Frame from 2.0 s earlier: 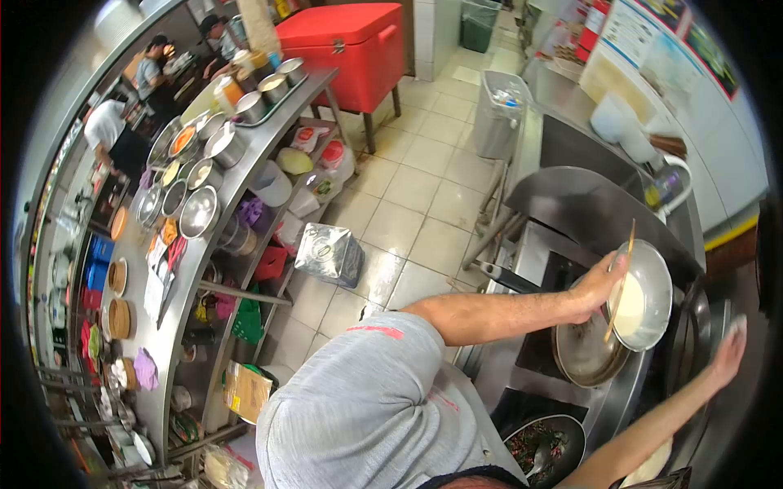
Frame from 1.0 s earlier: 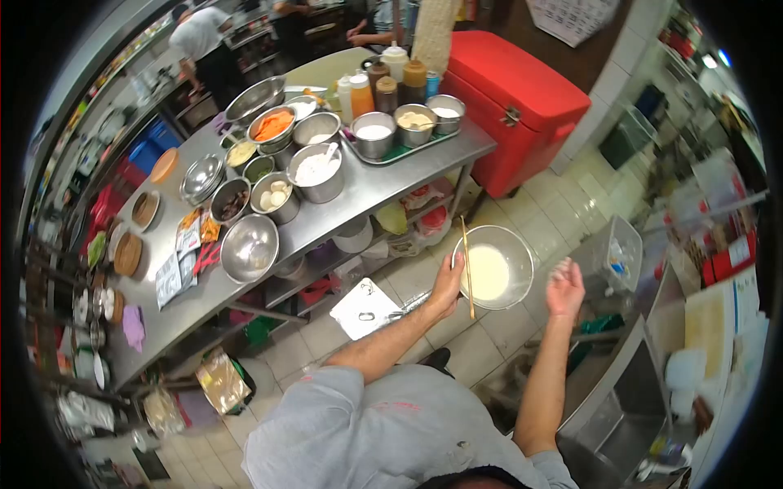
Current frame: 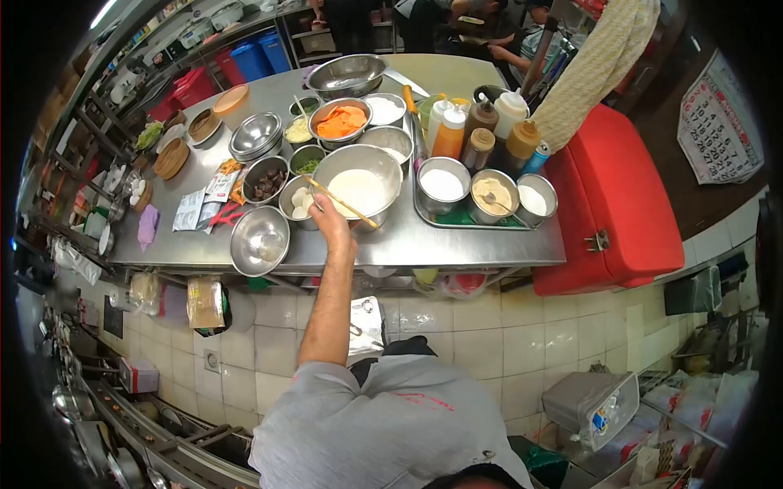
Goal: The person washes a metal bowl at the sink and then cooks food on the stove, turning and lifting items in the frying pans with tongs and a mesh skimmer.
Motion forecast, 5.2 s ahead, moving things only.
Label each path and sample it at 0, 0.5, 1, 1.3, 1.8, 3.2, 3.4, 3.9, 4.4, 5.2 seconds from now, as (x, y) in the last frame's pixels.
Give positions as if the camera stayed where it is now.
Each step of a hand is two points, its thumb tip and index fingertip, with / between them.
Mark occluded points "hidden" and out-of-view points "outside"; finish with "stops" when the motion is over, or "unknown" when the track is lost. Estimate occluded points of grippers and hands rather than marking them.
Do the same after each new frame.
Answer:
empty steel mixing bowl: (259, 241) (263, 245) hidden hidden hidden outside outside outside outside outside
left hand: (319, 193)/(323, 194) (310, 206)/(315, 202) (492, 248)/(483, 234) (549, 292)/(547, 276) (611, 439)/(620, 427) outside outside outside outside outside
right hand: (619, 482)/(622, 478) outside outside outside outside outside outside outside outside outside

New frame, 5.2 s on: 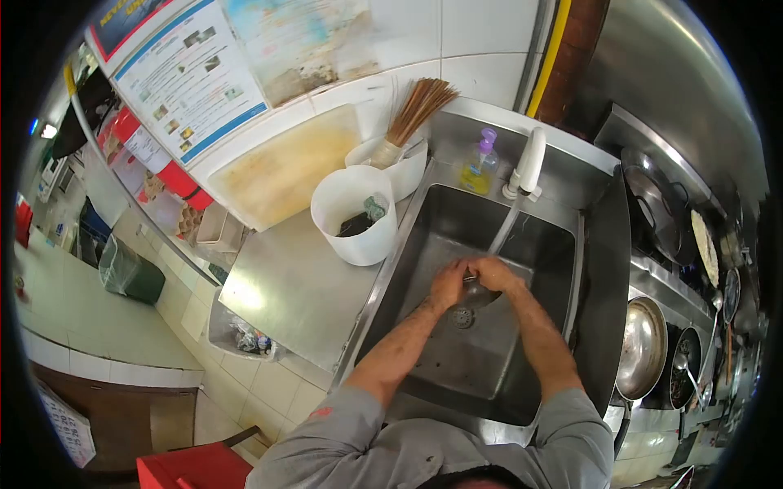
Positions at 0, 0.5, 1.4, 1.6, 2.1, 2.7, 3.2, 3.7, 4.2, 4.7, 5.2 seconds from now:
empty steel mixing bowl: (477, 289) (444, 336) (506, 276) (479, 253) (486, 281) (453, 288) (458, 275) (502, 259) (478, 263) (449, 333) (433, 373)
white faucet handle: (533, 193) (533, 193) (533, 193) (533, 193) (533, 193) (533, 193) (533, 193) (533, 193) (533, 193) (533, 192) (564, 220)
green scouring pad: (374, 209) (426, 223) (512, 250) (514, 252) (519, 258) (517, 259) hidden hidden hidden hidden hidden
left hand: (460, 281)/(467, 261) (439, 312)/(442, 300) (485, 264)/(485, 261) (465, 245)/(463, 240) (479, 299)/(481, 293) (440, 291)/(435, 283) (440, 288)/(440, 281) (501, 242)/(505, 229) (476, 235)/(476, 233) (431, 323)/(434, 319) (427, 359)/(428, 362)
right hand: (480, 277)/(474, 275) (370, 222)/(367, 217) (505, 264)/(506, 258) (482, 287)/(487, 275) (528, 250)/(512, 251) (515, 254)/(520, 257) (372, 189)/(384, 162) (506, 282)/(515, 277) (502, 259)/(508, 251) (536, 178)/(530, 187) (495, 340)/(496, 346)

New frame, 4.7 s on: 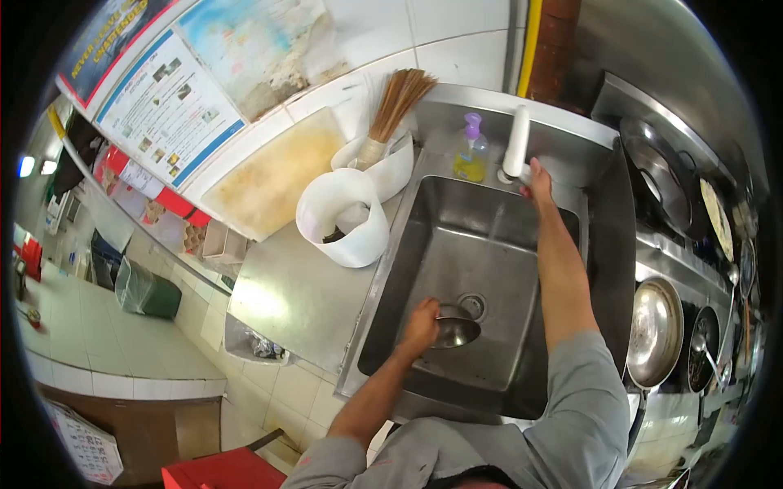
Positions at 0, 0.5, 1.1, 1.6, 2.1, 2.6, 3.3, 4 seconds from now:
empty steel mixing bowl: (453, 328) (442, 379) (509, 389) outside outside outside hidden hidden
white faucet handle: (527, 175) (557, 203) hidden hidden hidden hidden hidden hidden
left hand: (431, 319)/(434, 315) (427, 357)/(428, 359) (472, 396)/(471, 378) outside outside outside unknown
right hand: (530, 159)/(526, 169) (494, 336)/(496, 340) outside outside outside unknown

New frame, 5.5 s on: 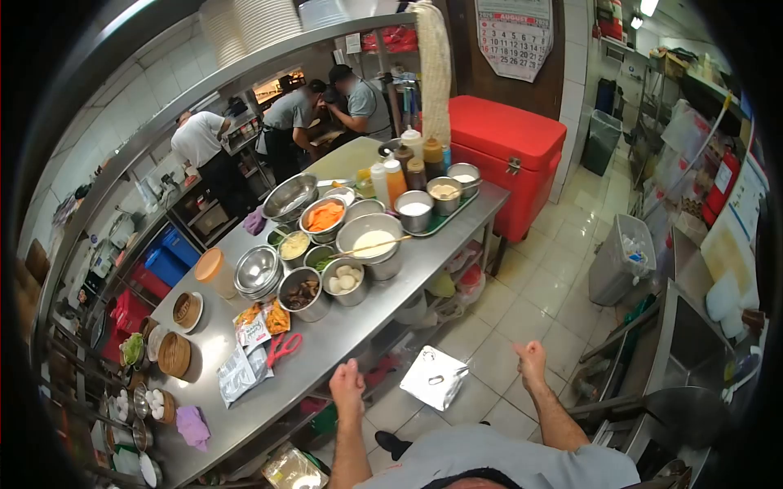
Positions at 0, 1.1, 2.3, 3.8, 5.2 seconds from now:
left hand: (352, 362)/(353, 377) (545, 169)/(544, 177) (539, 98)/(537, 101) (474, 80)/(466, 82) (400, 93)/(397, 97)
right hand: (520, 345)/(526, 351) (628, 267)/(628, 269) (611, 196)/(612, 198) (465, 61)/(457, 58) (388, 71)/(375, 75)

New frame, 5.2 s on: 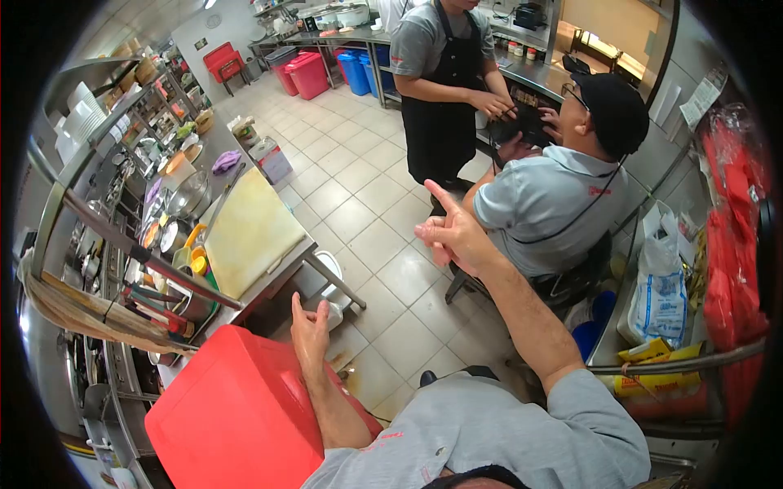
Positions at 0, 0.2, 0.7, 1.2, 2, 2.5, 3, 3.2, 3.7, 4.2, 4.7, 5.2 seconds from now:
left hand: (325, 305)/(295, 295) (323, 298)/(295, 293) (334, 252)/(311, 252) (349, 185)/(331, 179) (306, 319)/(278, 321) (327, 466)/(300, 470) outside outside outside outside outside outside
right hand: (419, 236)/(425, 192) (422, 178)/(432, 160) (430, 117)/(440, 116) (449, 125)/(447, 127) (324, 84)/(312, 57) (248, 111)/(238, 76) (283, 448)/(271, 428) (276, 486)/(263, 466) outside/(267, 475) outside/(267, 477) (270, 476)/(261, 460) (216, 475)/(210, 461)

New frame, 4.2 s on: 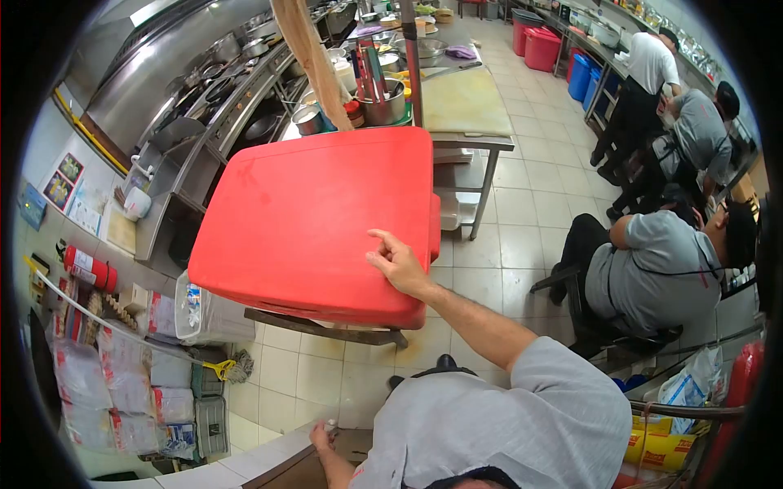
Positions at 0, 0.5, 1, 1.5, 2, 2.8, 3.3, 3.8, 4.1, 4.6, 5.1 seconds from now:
left hand: (319, 421)/(321, 423) (281, 420)/(285, 425) (261, 415)/(264, 417) (237, 417)/(239, 419) (191, 369)/(193, 370) (187, 285)/(189, 291) (197, 221)/(198, 224) (202, 156)/(204, 158) (215, 138)/(216, 140) (248, 102)/(250, 105) (255, 119)/(256, 123)
right hand: (369, 257)/(369, 235) (375, 236)/(385, 216) (306, 204)/(319, 187) (219, 181)/(218, 163) (223, 183)/(229, 166) (223, 177)/(232, 162) (215, 130)/(216, 117) (228, 120)/(233, 113) (247, 113)/(253, 109) (262, 89)/(268, 88) (280, 54)/(284, 52)

